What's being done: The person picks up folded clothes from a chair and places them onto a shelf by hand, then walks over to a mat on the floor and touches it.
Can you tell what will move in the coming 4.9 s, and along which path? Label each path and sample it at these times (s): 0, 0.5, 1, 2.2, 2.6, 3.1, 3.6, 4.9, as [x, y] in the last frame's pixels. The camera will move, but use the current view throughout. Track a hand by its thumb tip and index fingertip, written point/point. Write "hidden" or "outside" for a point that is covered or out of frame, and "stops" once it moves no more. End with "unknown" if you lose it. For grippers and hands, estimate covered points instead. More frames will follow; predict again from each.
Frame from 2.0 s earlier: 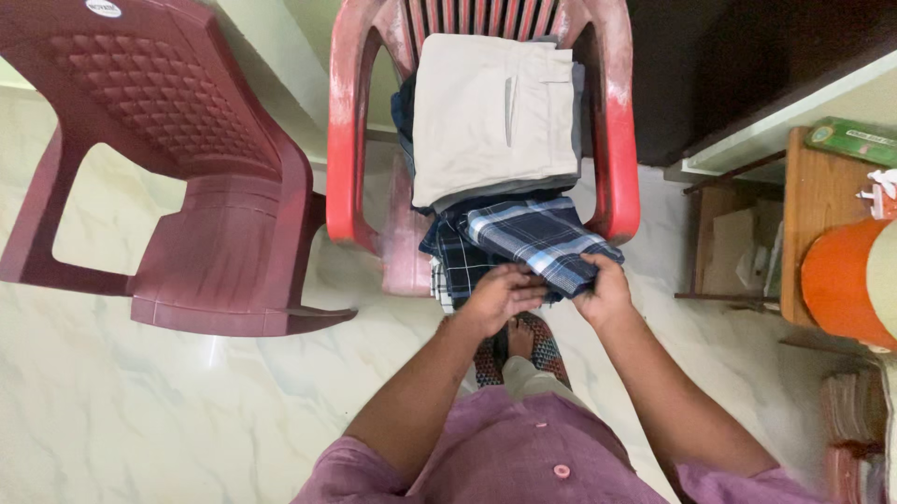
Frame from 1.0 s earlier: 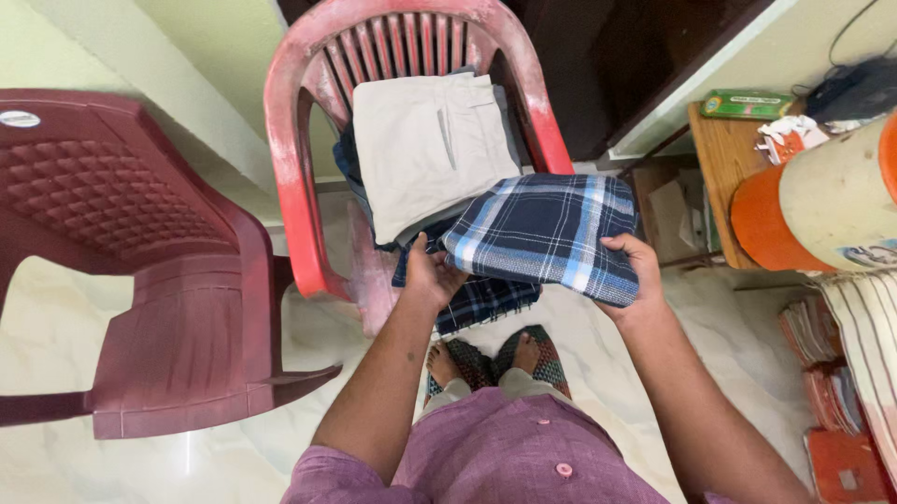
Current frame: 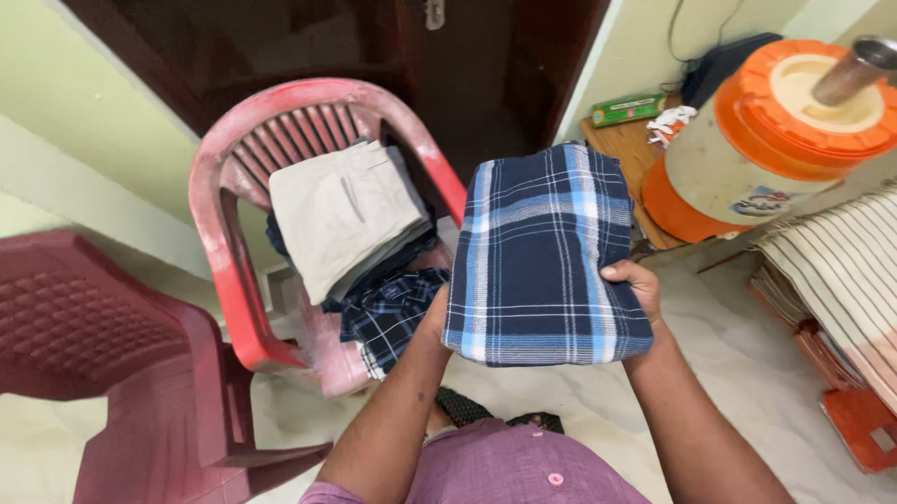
folded navy and blue plaid clothes: [544, 258] [625, 275] [713, 300] [873, 425] outside outside outside outside
left hand: [476, 264]/[495, 262] [551, 253]/[553, 238] [644, 277]/[649, 235] [804, 338]/[814, 339] outside outside outside outside
right hand: [610, 271]/[572, 257] [695, 296]/[664, 267] [820, 327]/[773, 303] outside outside outside outside outside

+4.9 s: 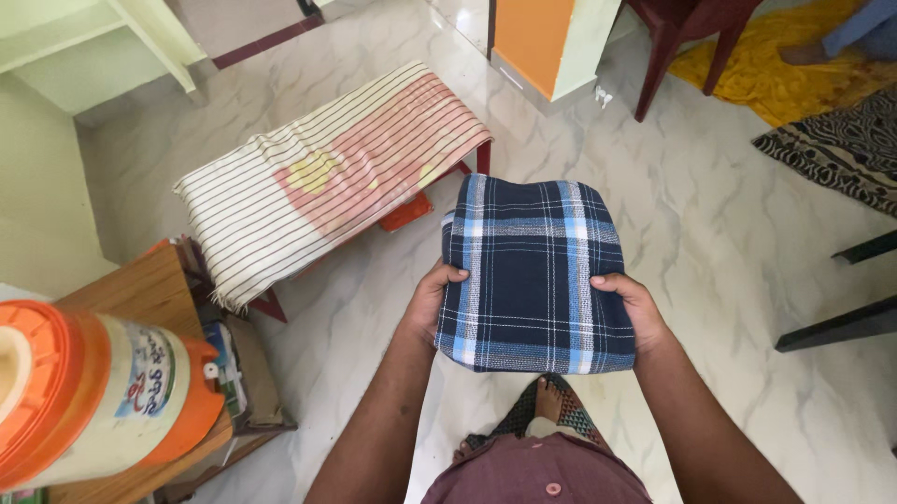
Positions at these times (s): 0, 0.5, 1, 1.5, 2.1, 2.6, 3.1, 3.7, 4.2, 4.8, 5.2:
folded navy and blue plaid clothes: [534, 274] [565, 170] [560, 115] [553, 70] [583, 15] outside outside outside outside outside outside
left hand: [463, 273]/[477, 250] [499, 164]/[510, 147] [501, 105]/[514, 97] [497, 63]/[512, 61] [533, 3]/[544, 6] outside outside outside outside outside outside
right hand: [596, 281]/[572, 273] [619, 169]/[596, 172] [613, 115]/[591, 121] [600, 64]/[582, 75] [630, 14]/[611, 24] outside/[639, 1] outside outside outside outside outside

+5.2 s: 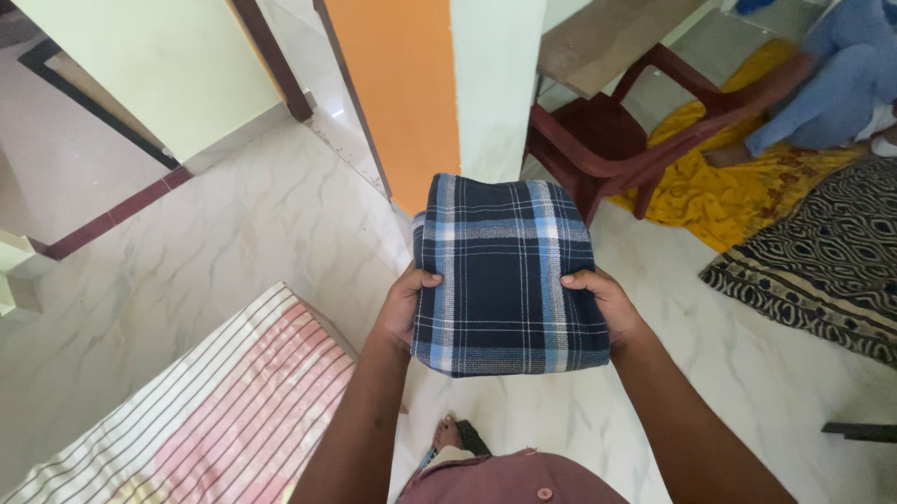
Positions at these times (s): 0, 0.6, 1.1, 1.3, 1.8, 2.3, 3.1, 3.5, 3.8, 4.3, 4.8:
folded navy and blue plaid clothes: [510, 276] [495, 194] [479, 143] [469, 129] [443, 103] [416, 70] [355, 29] [349, 11] outside outside outside
left hand: [436, 279]/[450, 250] [430, 196]/[443, 177] [422, 145]/[432, 133] [413, 134]/[423, 121] [390, 107]/[399, 95] [364, 74]/[374, 68] [305, 36]/[315, 32] [300, 18]/[308, 14] [302, 6]/[308, 5] outside outside
right hand: [566, 278]/[543, 263] [546, 190]/[529, 187] [524, 136]/[507, 137] [513, 123]/[496, 126] [483, 94]/[469, 99] [453, 58]/[442, 62] [388, 14]/[380, 20] outside/[375, 3] outside outside outside

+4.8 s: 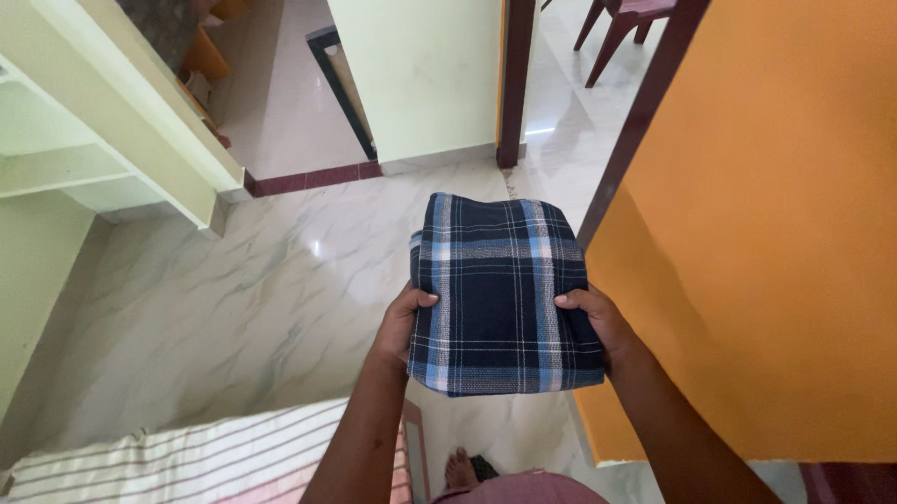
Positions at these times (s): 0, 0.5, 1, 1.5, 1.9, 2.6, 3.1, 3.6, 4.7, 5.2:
folded navy and blue plaid clothes: [505, 295] [493, 277] [471, 250] [446, 229] [425, 201] [394, 144] [381, 101] [373, 83] [326, 97] [301, 72]
left hand: [434, 298]/[446, 268] [423, 280]/[435, 255] [405, 264]/[411, 238] [381, 241]/[389, 217] [361, 213]/[370, 194] [332, 150]/[346, 136] [328, 112]/[333, 100] [331, 101]/[322, 96] [280, 117]/[278, 113] [251, 87]/[249, 84]
right hand: [559, 299]/[538, 284] [547, 280]/[526, 272] [522, 243]/[502, 242] [496, 222]/[478, 220] [468, 191]/[456, 189] [432, 133]/[421, 136] [418, 86]/[407, 95] [406, 61]/[394, 73] [360, 73]/[349, 86] [336, 53]/[329, 65]

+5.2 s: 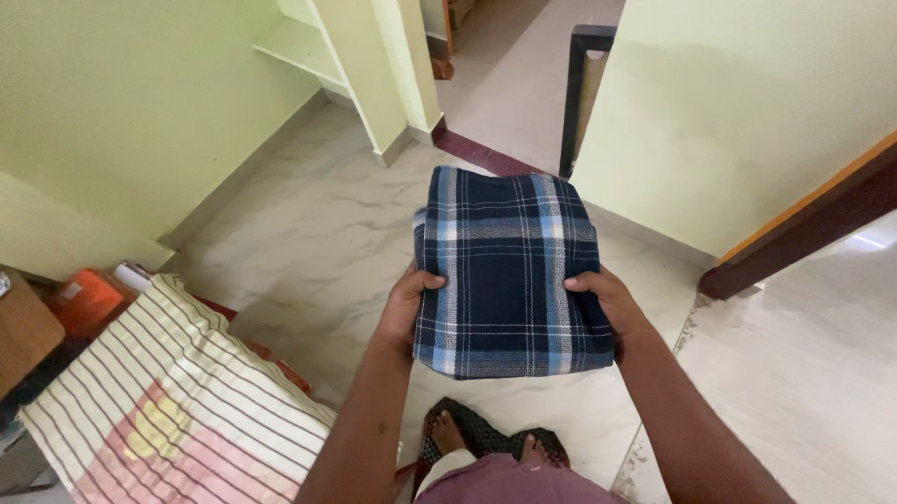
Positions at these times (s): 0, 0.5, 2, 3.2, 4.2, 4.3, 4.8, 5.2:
folded navy and blue plaid clothes: [512, 274] [476, 218] [453, 73] outside outside outside outside outside
left hand: [439, 281]/[448, 248] [403, 227]/[412, 197] [400, 75]/[394, 67] outside outside outside outside outside
right hand: [569, 283]/[555, 263] [527, 217]/[511, 198] [496, 66]/[482, 77] outside outside outside outside outside

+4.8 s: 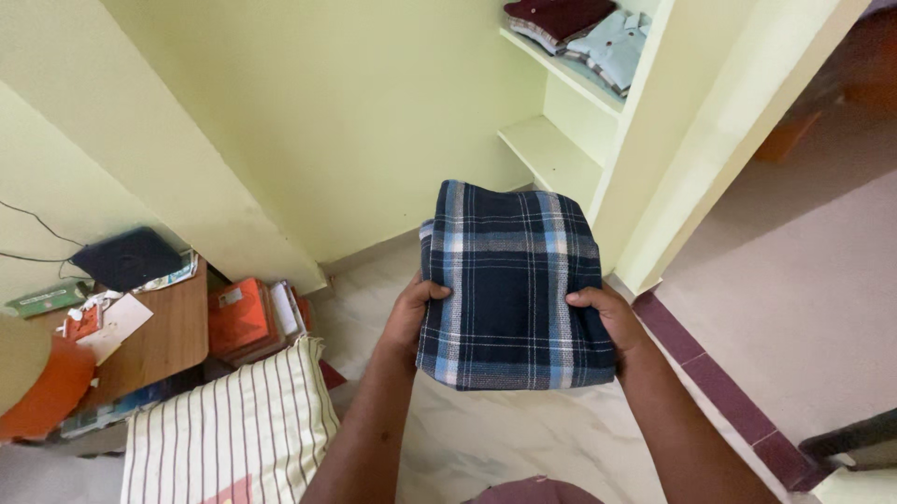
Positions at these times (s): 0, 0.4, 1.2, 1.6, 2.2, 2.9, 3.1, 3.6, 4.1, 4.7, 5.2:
folded navy and blue plaid clothes: [514, 288] [499, 279] [524, 238] [518, 234] [491, 220] [516, 216] [535, 203] [560, 174] [556, 138] [580, 113] [593, 90]
left hand: [445, 293]/[453, 261] [429, 280]/[438, 247] [460, 241]/[466, 225] [454, 235]/[466, 220] [424, 211]/[438, 190] [452, 199]/[469, 180] [474, 189]/[485, 173] [506, 159]/[510, 148] [502, 116]/[514, 111] [527, 87]/[535, 85] [533, 67]/[535, 63]
right hand: [574, 297]/[553, 275] [556, 287]/[536, 268] [579, 241]/[556, 235] [573, 237]/[550, 228] [542, 233]/[528, 220] [568, 233]/[552, 229] [586, 215]/[566, 213] [610, 189]/[591, 188] [602, 149]/[585, 151] [628, 129]/[613, 126] [686, 74]/[658, 94]

